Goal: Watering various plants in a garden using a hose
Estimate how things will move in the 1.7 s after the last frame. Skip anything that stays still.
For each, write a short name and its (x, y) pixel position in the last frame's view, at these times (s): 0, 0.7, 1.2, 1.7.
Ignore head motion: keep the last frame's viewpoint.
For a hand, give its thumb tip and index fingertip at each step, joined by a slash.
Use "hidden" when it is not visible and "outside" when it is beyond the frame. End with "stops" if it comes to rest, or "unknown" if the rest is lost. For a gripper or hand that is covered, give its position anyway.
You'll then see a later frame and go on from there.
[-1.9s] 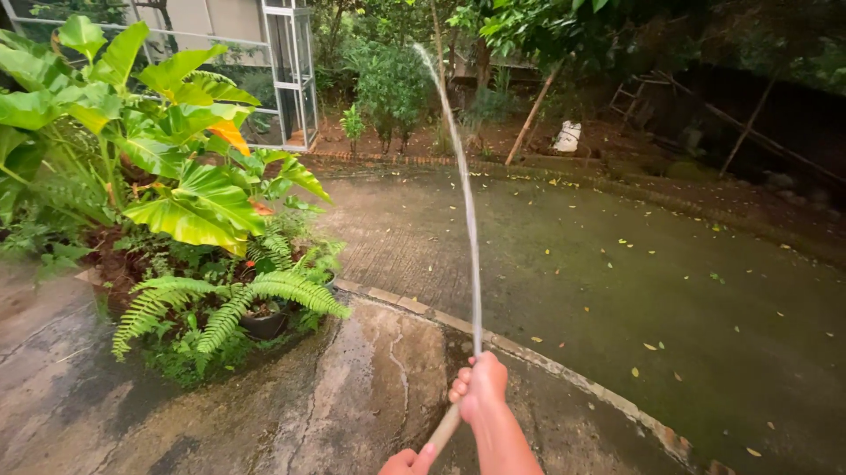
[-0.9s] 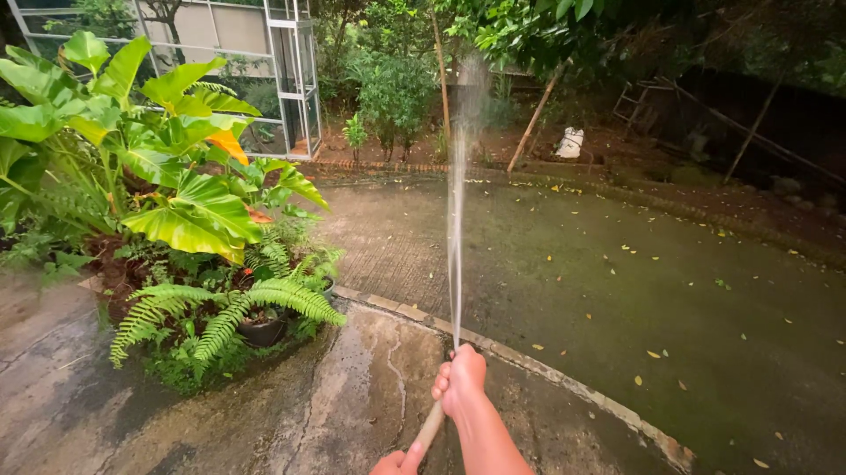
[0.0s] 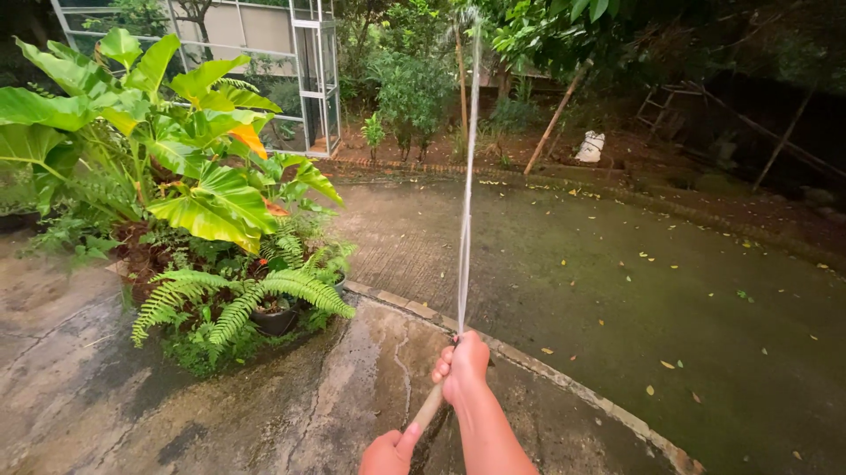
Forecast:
beige garden hose: (428, 408) (435, 419) (451, 425) (461, 428)
left hand: (415, 419)/(394, 454) (421, 429)/(397, 462) (434, 437)/(409, 466) (445, 438)/(421, 465)
right hand: (460, 345)/(456, 341) (470, 360)/(467, 355) (489, 371)/(486, 366) (502, 376)/(498, 370)

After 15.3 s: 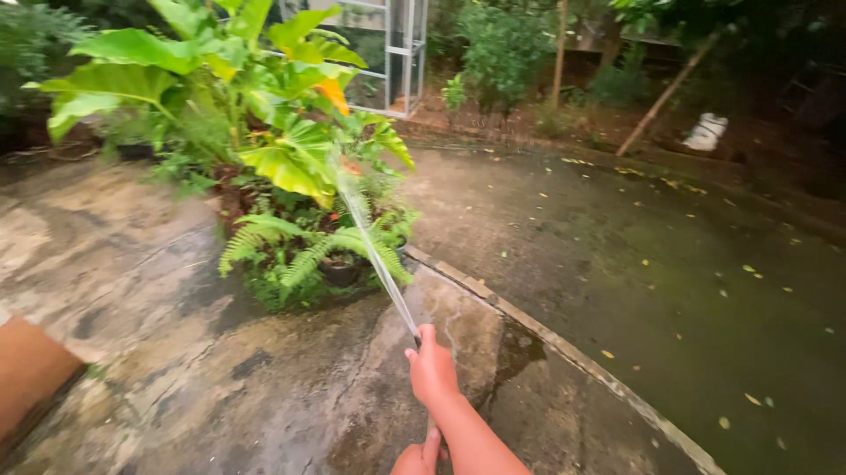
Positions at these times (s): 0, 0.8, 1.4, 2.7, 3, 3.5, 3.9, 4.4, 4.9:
beige garden hose: (432, 430) (419, 411) (424, 474) (342, 439) (352, 471) outside outside outside outside
left hand: (438, 429)/(449, 466) (422, 423)/(422, 445) (377, 383)/(382, 378) (317, 314)/(347, 316) (326, 339)/(355, 344) (351, 358)/(377, 372) (388, 366)/(410, 384) (396, 362)/(415, 381) (365, 335)/(387, 353)
right hand: (409, 351)/(418, 341) (398, 333)/(410, 323) (397, 362)/(405, 353) (319, 315)/(329, 309) (324, 333)/(334, 323) (347, 356)/(358, 349) (377, 365)/(388, 359) (380, 371)/(392, 365) (354, 336)/(365, 332)

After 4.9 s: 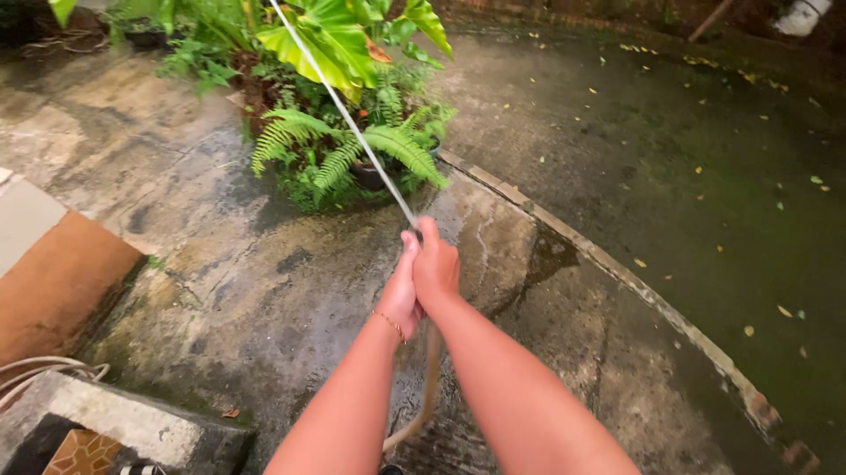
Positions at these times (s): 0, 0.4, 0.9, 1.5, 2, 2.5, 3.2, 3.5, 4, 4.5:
beige garden hose: (432, 369) (398, 317) (389, 322) (407, 334) (411, 338) (423, 340) (407, 321) (409, 320) (415, 348) (432, 362)
left hand: (420, 233)/(438, 252) (369, 135)/(407, 159) (353, 131)/(402, 155) (400, 223)/(438, 259) (411, 237)/(438, 271) (412, 230)/(448, 266) (402, 216)/(428, 254) (404, 215)/(431, 253) (412, 241)/(436, 276) (423, 264)/(448, 293)
right hand: (405, 234)/(415, 231) (365, 139)/(380, 134) (360, 136)/(376, 135) (389, 154)/(396, 178) (403, 175)/(410, 192) (409, 166)/(413, 184) (388, 145)/(397, 165) (390, 152)/(398, 173) (405, 179)/(411, 196) (407, 205)/(415, 217)

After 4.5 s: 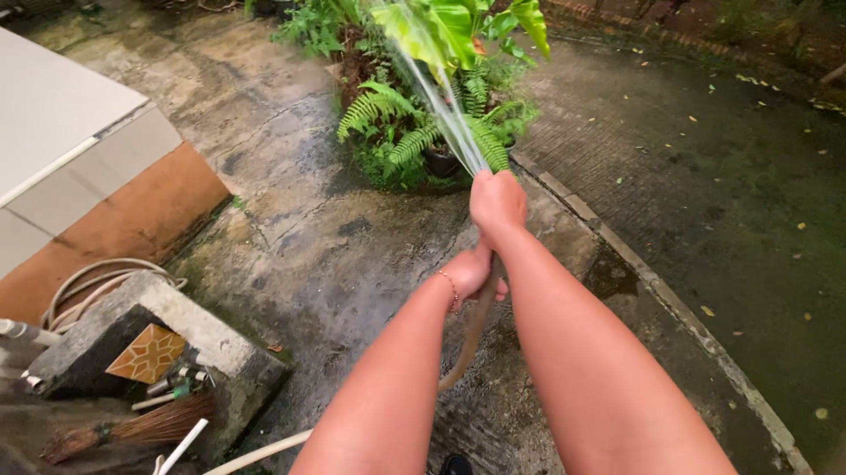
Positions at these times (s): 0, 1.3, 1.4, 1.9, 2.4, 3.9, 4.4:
beige garden hose: (476, 327) (480, 323) (485, 321) (517, 341) (513, 334) (567, 298) (551, 247)
left hand: (488, 233)/(504, 269) (498, 223)/(509, 266) (507, 227)/(516, 262) (551, 251)/(553, 279) (550, 236)/(554, 265) (566, 347)/(546, 332) (527, 294)/(520, 285)
right hand: (486, 174)/(489, 190) (507, 172)/(511, 190) (514, 175)/(519, 194) (569, 203)/(565, 220) (565, 183)/(560, 201) (594, 195)/(575, 225) (606, 124)/(576, 155)

